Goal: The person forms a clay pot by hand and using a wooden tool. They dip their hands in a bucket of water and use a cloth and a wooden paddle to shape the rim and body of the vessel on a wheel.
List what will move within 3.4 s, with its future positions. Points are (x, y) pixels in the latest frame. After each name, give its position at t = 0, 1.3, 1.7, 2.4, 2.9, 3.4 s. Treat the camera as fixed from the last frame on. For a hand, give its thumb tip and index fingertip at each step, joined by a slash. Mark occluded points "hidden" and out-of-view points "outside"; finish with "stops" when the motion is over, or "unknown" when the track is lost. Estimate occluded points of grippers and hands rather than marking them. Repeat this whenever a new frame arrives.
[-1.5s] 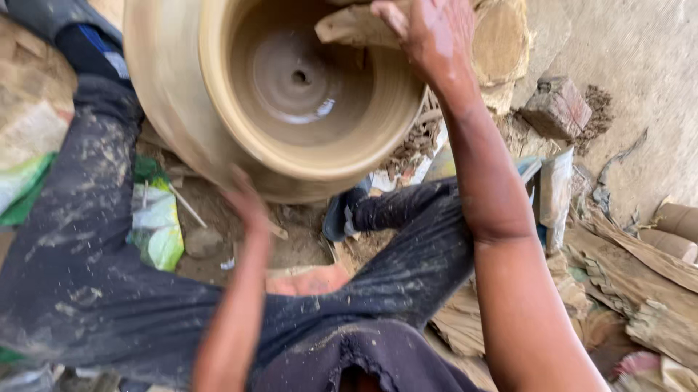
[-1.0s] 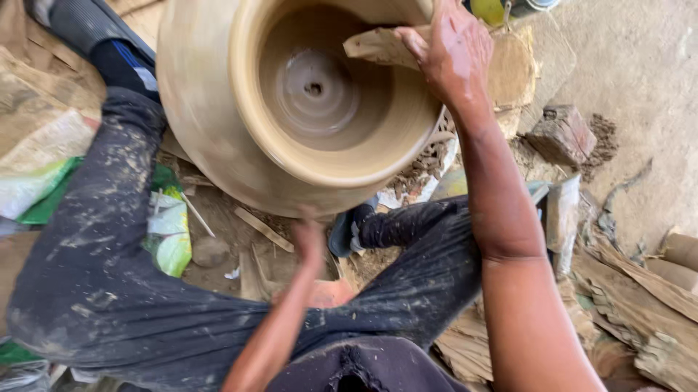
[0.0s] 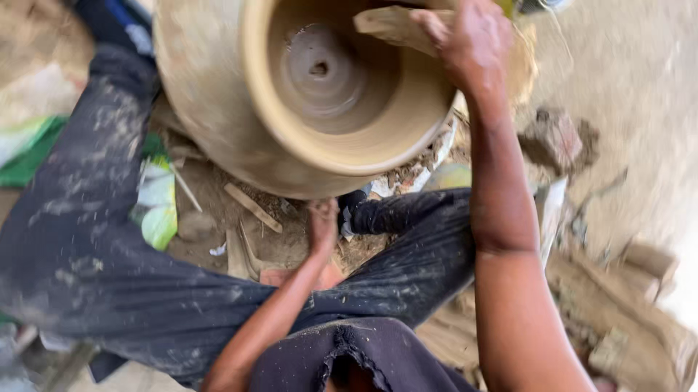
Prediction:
round pottery wheel: (207, 82) (229, 77) (235, 86) (245, 139) (382, 209) (382, 209)
wet clay pot: (344, 63) (343, 69) (349, 74) (323, 63) (301, 53) (301, 53)
flat wooden shaping tool: (395, 27) (410, 40) (409, 45) hidden hidden hidden
left hand: (314, 193)/(312, 202) (272, 167)/(266, 171) (270, 174)/(250, 186) (331, 232)/(318, 223) (308, 234)/(304, 226) (246, 199)/(238, 187)
right hand: (420, 33)/(461, 18) (457, 33)/(464, 41) (460, 40)/(462, 44) unknown

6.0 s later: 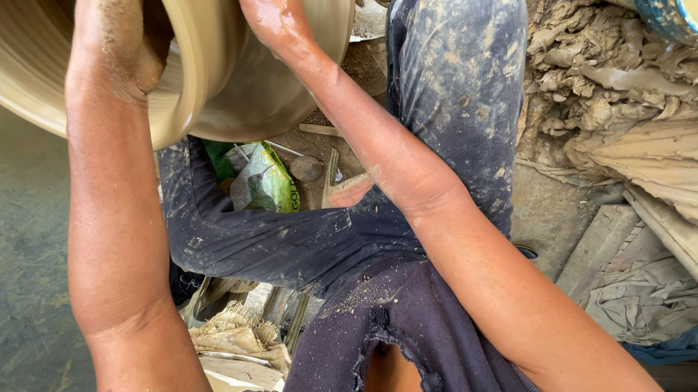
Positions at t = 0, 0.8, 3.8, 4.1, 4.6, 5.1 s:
wet clay pot: (164, 49) (163, 44) (161, 36) (162, 34) (149, 20) (8, 43)

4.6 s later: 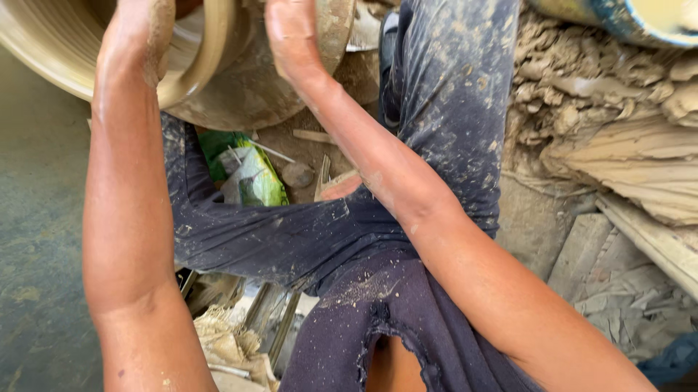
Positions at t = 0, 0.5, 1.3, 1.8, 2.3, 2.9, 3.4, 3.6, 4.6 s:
wet clay pot: (174, 33) (75, 25) stops
long narrow wooden stick: hidden (522, 23) (599, 126) outside (565, 0) outside outside outside hidden
small clay-soaked cloth: hidden outside outside outside (684, 90) outside outside hidden hidden
left hand: outside (493, 53)/(506, 33) (484, 175)/(475, 173) (488, 39)/(478, 28) (531, 17)/outside outside outside outside unknown
right hand: (265, 7)/(265, 6) outside outside/(697, 71) (624, 61)/(603, 61) outside outside outside outside outside

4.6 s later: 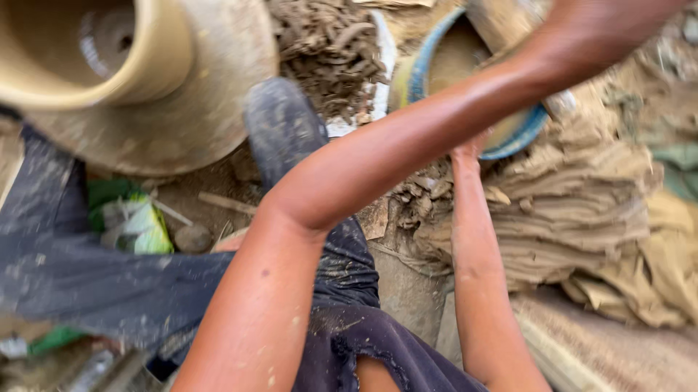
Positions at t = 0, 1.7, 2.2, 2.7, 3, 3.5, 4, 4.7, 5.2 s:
round pottery wheel: (180, 125) (213, 119) (206, 116) (222, 124) (228, 117) (239, 124) (233, 121) (237, 131) (238, 126)
wet clay pot: (87, 46) (145, 47) (149, 45) (152, 43) (154, 42) (164, 55) (163, 45) (186, 55) (165, 53)
left hand: outside (117, 84)/(121, 95) (173, 148)/(189, 160) (127, 118)/(125, 127) (216, 148)/(226, 165) (244, 152)/(257, 158) (248, 148)/(253, 156) (212, 159)/(224, 165) (232, 154)/(245, 158)
right hand: (444, 115)/(470, 95) outside unknown

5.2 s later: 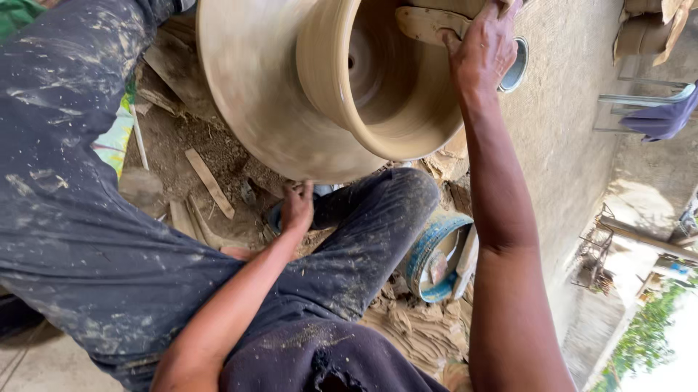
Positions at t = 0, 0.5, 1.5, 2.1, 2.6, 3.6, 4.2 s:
round pottery wheel: (256, 82) (255, 76) (242, 63) (242, 29) outside outside outside
wet clay pot: (384, 65) (387, 60) (378, 54) (384, 44) (386, 34) (383, 31) (367, 50)
flat wooden shaping tool: (431, 24) (439, 23) (433, 15) (440, 11) (438, 24) (436, 17) (420, 19)
small clay-soaked cloth: (505, 4) (508, 5) (497, 6) (497, 15) (498, 23) hidden hidden
left hand: (299, 160)/(276, 152) (286, 145)/(266, 161) (239, 117)/(208, 126) (288, 137)/(252, 135) (259, 106)/(212, 105) (232, 85)/(194, 92) (286, 152)/(258, 150)
right hand: (446, 33)/(502, 2) (450, 40)/(500, 15) (442, 39)/(482, 24) (449, 32)/(487, 31) (449, 33)/(483, 36) (444, 39)/(476, 44) (463, 40)/(468, 44)

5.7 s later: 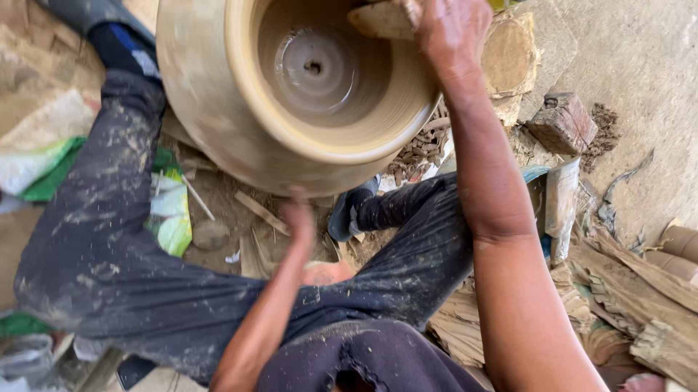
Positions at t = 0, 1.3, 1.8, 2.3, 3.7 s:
round pottery wheel: (199, 87) (189, 52) (182, 55) (191, 62) (174, 70)
wet clay pot: (329, 60) (336, 49) (331, 49) hidden (315, 40)
flat wooden shaping tool: (384, 20) (392, 21) (395, 27) hidden (373, 8)
left hand: (285, 184)/(294, 196) (296, 179)/(280, 181) (311, 184)/(293, 189) (299, 180)/(289, 180) (224, 156)/(213, 164)
right hand: (404, 4)/(429, 10) outside (409, 7)/outside unknown

